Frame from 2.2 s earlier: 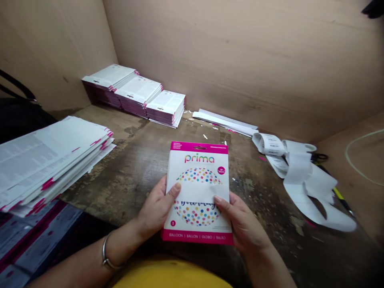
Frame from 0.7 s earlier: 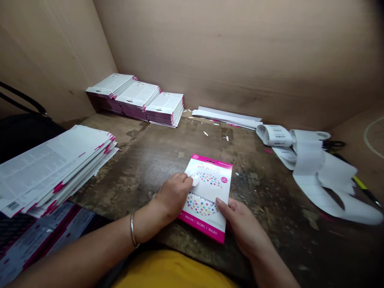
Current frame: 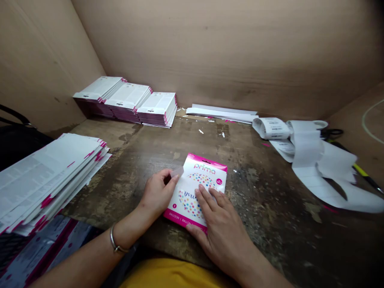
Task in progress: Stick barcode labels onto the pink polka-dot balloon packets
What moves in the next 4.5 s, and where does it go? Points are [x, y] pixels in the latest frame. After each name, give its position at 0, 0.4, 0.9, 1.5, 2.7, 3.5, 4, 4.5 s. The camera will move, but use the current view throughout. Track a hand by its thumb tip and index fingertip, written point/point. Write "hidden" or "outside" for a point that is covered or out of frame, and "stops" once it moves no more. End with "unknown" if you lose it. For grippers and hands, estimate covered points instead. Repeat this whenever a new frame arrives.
white paper strip: [185, 182] [174, 178] [183, 179] [186, 181] [190, 185] [186, 181] [201, 187] [192, 186]
right hand: [188, 224]/[195, 190] [179, 228]/[185, 189] [176, 227]/[185, 187] [169, 231]/[180, 183] [194, 237]/[198, 192] [169, 226]/[176, 187] [169, 224]/[174, 186] [188, 224]/[188, 194]

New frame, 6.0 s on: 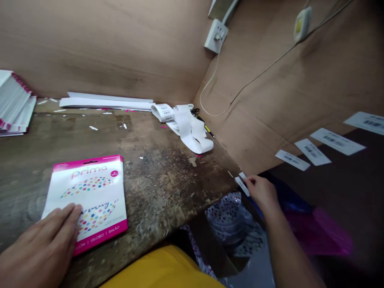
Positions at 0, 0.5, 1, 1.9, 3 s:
bundle of pink polka-dot balloon packets: hidden [89, 203] [90, 204] [82, 207] [86, 205]
white paper strip: hidden [93, 200] [90, 202] [85, 204] [72, 207]
white barcode label: [243, 184] [194, 188] [103, 194] [92, 180] [90, 203]

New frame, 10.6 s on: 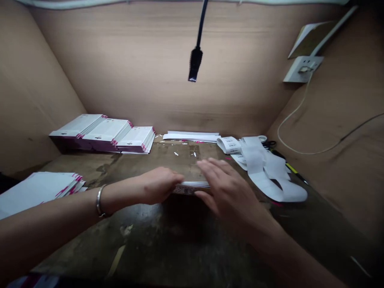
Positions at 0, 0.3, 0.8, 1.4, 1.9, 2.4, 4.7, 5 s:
bundle of pink polka-dot balloon packets: [191, 187] [182, 183] [191, 200] [182, 203] [177, 210] [179, 211] stops
white paper strip: hidden hidden hidden hidden hidden hidden [193, 136] [210, 172]
white paper strip: hidden hidden hidden hidden hidden hidden [195, 136] [212, 173]
left hand: [174, 189]/[180, 192] [166, 175]/[164, 157] [169, 208]/[173, 200] [173, 195]/[174, 193] [174, 197]/[174, 196] [172, 212]/[177, 203] [185, 138]/[184, 140] [196, 171]/[195, 166]
right hand: [199, 191]/[198, 174] [192, 182]/[193, 190] [186, 213]/[184, 207] [189, 196]/[184, 197] [180, 213]/[174, 197] [182, 215]/[176, 197] unknown

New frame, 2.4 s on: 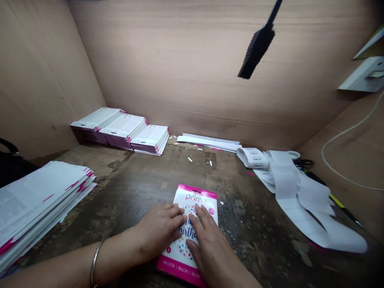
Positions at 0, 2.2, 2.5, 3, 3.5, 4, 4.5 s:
white paper strip: hidden [213, 144] [238, 196] [220, 226] [204, 226] [207, 232] [222, 245]
white paper strip: hidden [214, 147] [235, 199] [224, 224] [257, 243] [278, 263] [208, 172]
left hand: [182, 234]/[188, 222] [204, 146]/[202, 147] [220, 193]/[218, 185] [198, 208]/[193, 207] [193, 210]/[184, 216] [196, 213]/[188, 215] [184, 215]/[179, 219]

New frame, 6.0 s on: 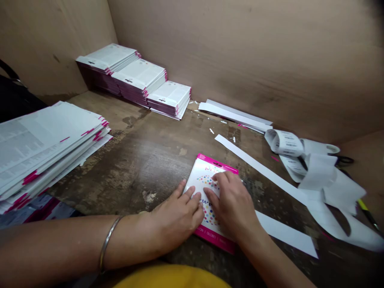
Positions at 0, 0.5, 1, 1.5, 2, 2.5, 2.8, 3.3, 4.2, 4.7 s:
bundle of pink polka-dot balloon packets: [209, 202] [206, 198] [207, 196] [213, 203] [216, 200] [217, 203] [220, 208] [228, 208] [216, 204] [211, 200]
white paper strip: [264, 223] [257, 223] [264, 224] [234, 209] [263, 209] [225, 207] [229, 212] [233, 203] [218, 199] [208, 193]
left hand: [197, 217]/[202, 207] [194, 188]/[196, 174] [217, 191]/[207, 179] [221, 197]/[211, 183] [222, 196]/[209, 175] [215, 199]/[205, 175] [220, 203]/[208, 179] [215, 198]/[224, 203] [200, 190]/[199, 194] [202, 184]/[198, 190]
right hand: [211, 187]/[213, 183] [215, 214]/[212, 198] [219, 216]/[215, 199] [248, 205]/[243, 197] [215, 223]/[229, 201] [254, 212]/[241, 193] [257, 217]/[238, 198] [259, 212]/[239, 195] [232, 206]/[224, 198] [208, 231]/[214, 202]

